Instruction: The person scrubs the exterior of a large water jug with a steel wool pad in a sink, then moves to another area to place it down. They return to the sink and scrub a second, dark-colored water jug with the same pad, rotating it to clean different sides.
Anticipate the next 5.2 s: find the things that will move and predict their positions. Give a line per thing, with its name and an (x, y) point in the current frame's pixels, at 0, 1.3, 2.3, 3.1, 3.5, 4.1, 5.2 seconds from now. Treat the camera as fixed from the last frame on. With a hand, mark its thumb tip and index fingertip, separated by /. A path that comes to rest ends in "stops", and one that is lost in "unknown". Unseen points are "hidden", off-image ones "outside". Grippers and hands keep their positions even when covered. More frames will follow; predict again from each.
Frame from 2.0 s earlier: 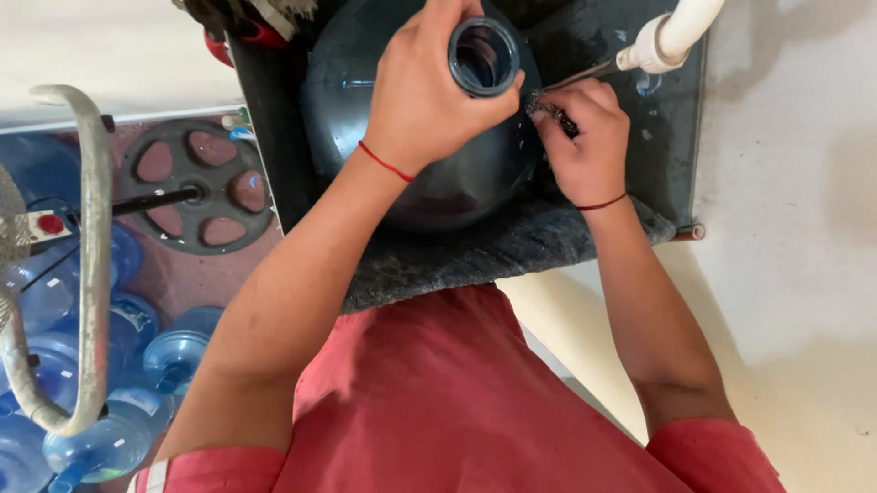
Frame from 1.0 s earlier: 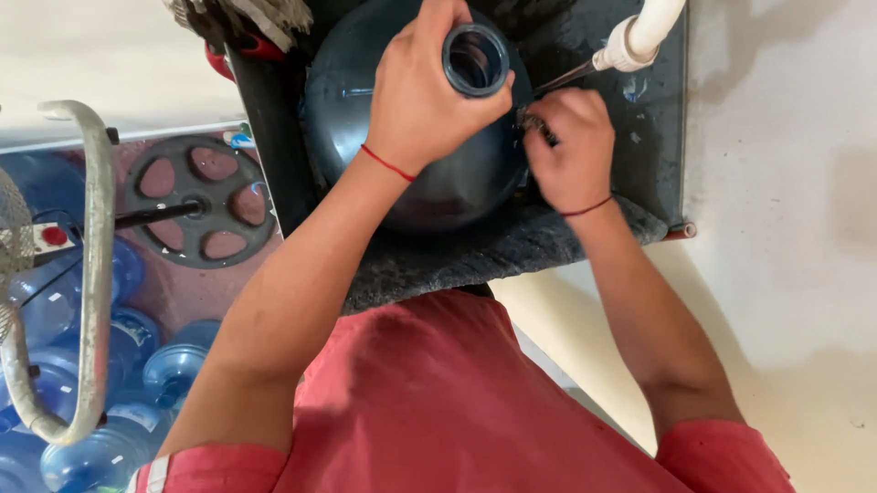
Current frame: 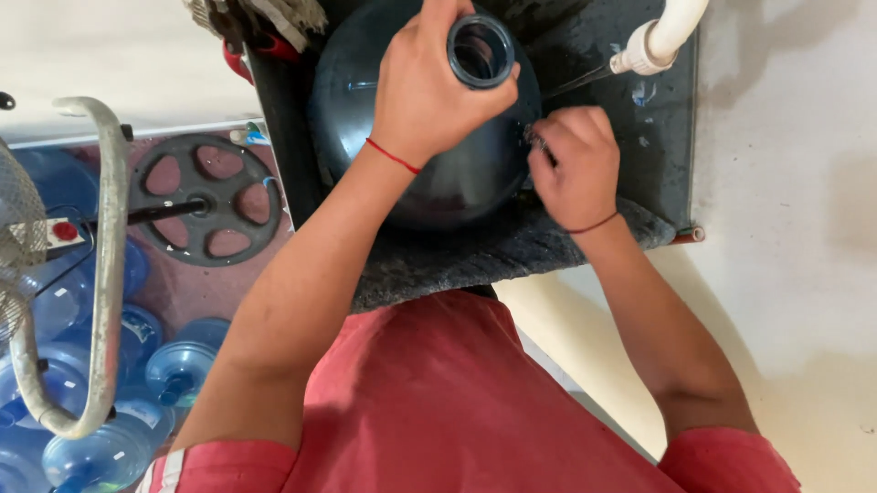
large dark blue water jug: (428, 110) (427, 109) (428, 103) (472, 86) (462, 81) (459, 82) (455, 84)
steel wool pad: (540, 142) (539, 145) (528, 135) (483, 139) (556, 71) (551, 41) (510, 66)
left hand: (511, 73)/(469, 27) (513, 73)/(470, 28) (505, 71)/(469, 18) (458, 5)/outside outside outside outside
right hand: (531, 154)/(527, 143) (535, 140)/(535, 128) (520, 127)/(514, 127) (484, 163)/(474, 128) (532, 78)/(534, 57) (523, 41)/(547, 14) (493, 88)/(514, 42)

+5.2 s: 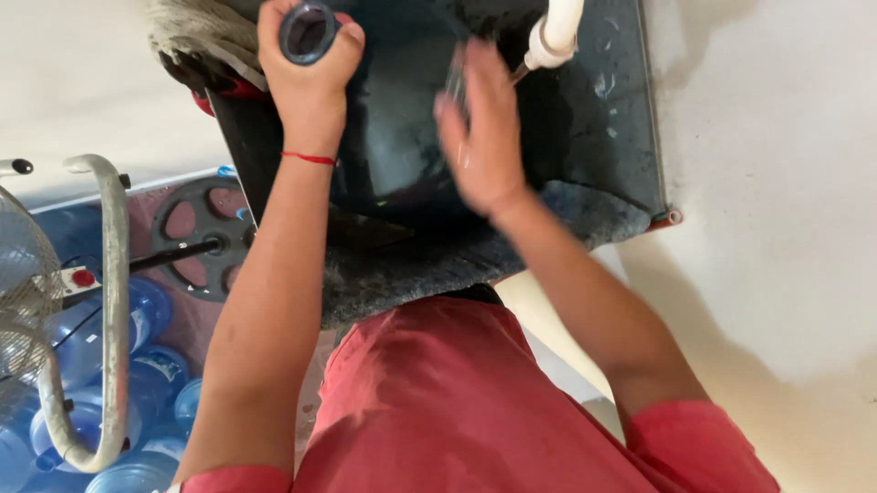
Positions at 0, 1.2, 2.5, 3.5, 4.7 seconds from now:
steel wool pad: (459, 79) (462, 132) (442, 150) (447, 111) (477, 90)
left hand: (358, 26)/(321, 20) (368, 33)/(325, 18) (377, 42)/(338, 20) (375, 39)/(360, 38) (377, 30)/(328, 15)
right hand: (445, 102)/(460, 57) (447, 143)/(454, 103) (423, 183)/(420, 141) (437, 131)/(439, 83) (473, 66)/(476, 30)

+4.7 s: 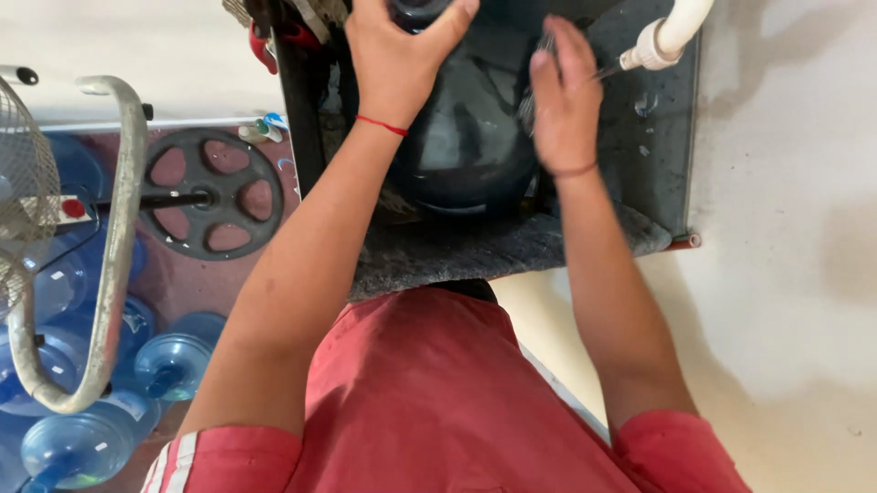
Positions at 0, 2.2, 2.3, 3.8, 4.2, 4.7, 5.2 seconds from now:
steel wool pad: (537, 85) (535, 92) (551, 73) (526, 95) (535, 116) (537, 69) (497, 48)
right hand: (542, 60)/(548, 25) (530, 109)/(519, 74) (570, 89)/(561, 57) (525, 86)/(524, 73) (531, 111)/(532, 98) (534, 69)/(529, 53) (491, 28)/(487, 13)

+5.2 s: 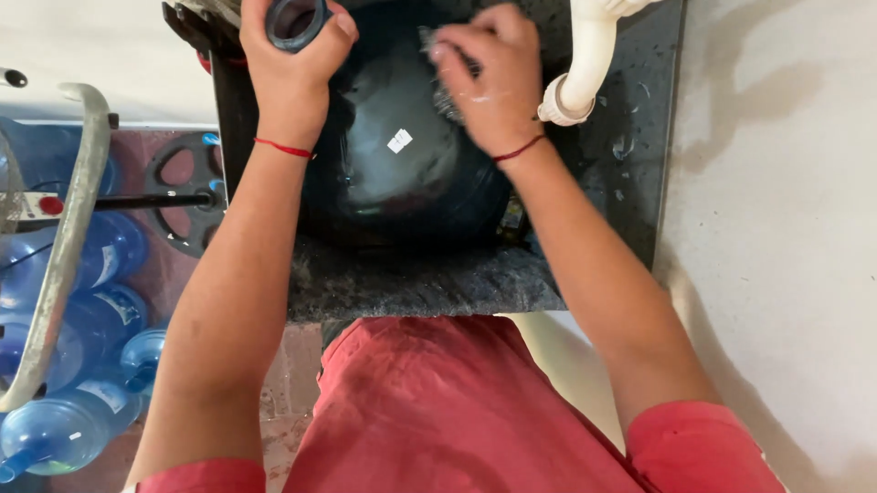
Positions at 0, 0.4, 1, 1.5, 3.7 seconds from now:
steel wool pad: (448, 75) (465, 75) (428, 118) (467, 161) (461, 156)
right hand: (440, 55)/(439, 40) (454, 41)/(452, 39) (409, 103)/(412, 94) (461, 153)/(464, 141) (464, 135)/(462, 128)

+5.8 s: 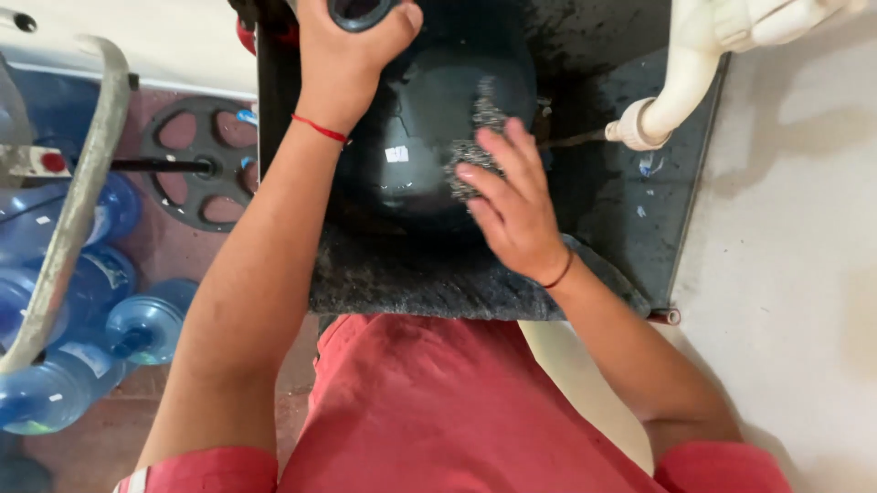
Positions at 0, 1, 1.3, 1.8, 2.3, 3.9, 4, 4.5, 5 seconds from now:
large dark blue water jug: (438, 110) (444, 113) (442, 106) (441, 116) (439, 120) (418, 122) (424, 116) (444, 109) (456, 115)
steel wool pad: (476, 151) (486, 144) (511, 118) (458, 41) (530, 102) (504, 80) (493, 121) (508, 115) (481, 41)
left hand: (416, 11)/(395, 2) (412, 10)/outside outside (427, 21)/(406, 5) (433, 28)/(417, 23) (406, 9)/(385, 0) (405, 20)/(387, 7) (413, 28)/outside (408, 16)/outside
right hand: (476, 191)/(461, 160) (487, 180)/(474, 140) (493, 167)/(490, 116) (442, 66)/(449, 18) (531, 129)/(522, 87) (511, 112)/(512, 67) (489, 166)/(489, 116) (494, 157)/(498, 110) (480, 75)/(474, 36)

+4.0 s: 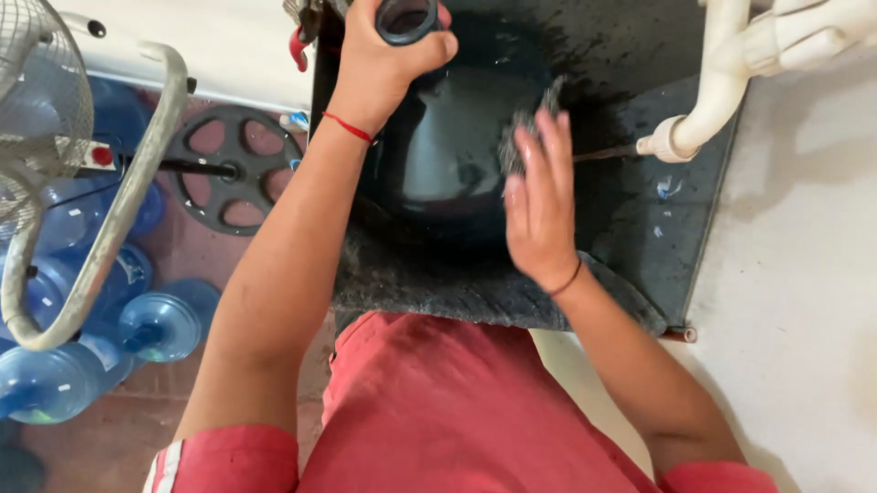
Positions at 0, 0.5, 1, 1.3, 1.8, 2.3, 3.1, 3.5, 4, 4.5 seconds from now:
large dark blue water jug: (463, 126) (481, 120) (491, 127) (490, 132) (488, 151) (489, 171) (507, 166) (502, 164) (501, 153) (502, 161)
steel wool pad: (526, 134) (540, 129) (516, 63) (514, 164) (523, 128) (526, 121) (560, 155) (537, 150) (573, 159) (536, 147)
left hand: (454, 39)/(439, 27) (460, 47)/outside (454, 36)/(424, 12) (448, 35)/outside (393, 140)/(351, 118) (396, 234)/(384, 179) (396, 229)/(399, 192) (399, 220)/(393, 194) (415, 191)/(391, 158) (397, 214)/(395, 179)
right hand: (519, 175)/(522, 130) (524, 168)/(530, 125) (514, 92)/(510, 58) (491, 203)/(499, 164) (536, 124)/(537, 93) (523, 149)/(534, 125) (549, 146)/(543, 137) (539, 168)/(559, 137) (569, 158)/(566, 140) (536, 169)/(534, 148)

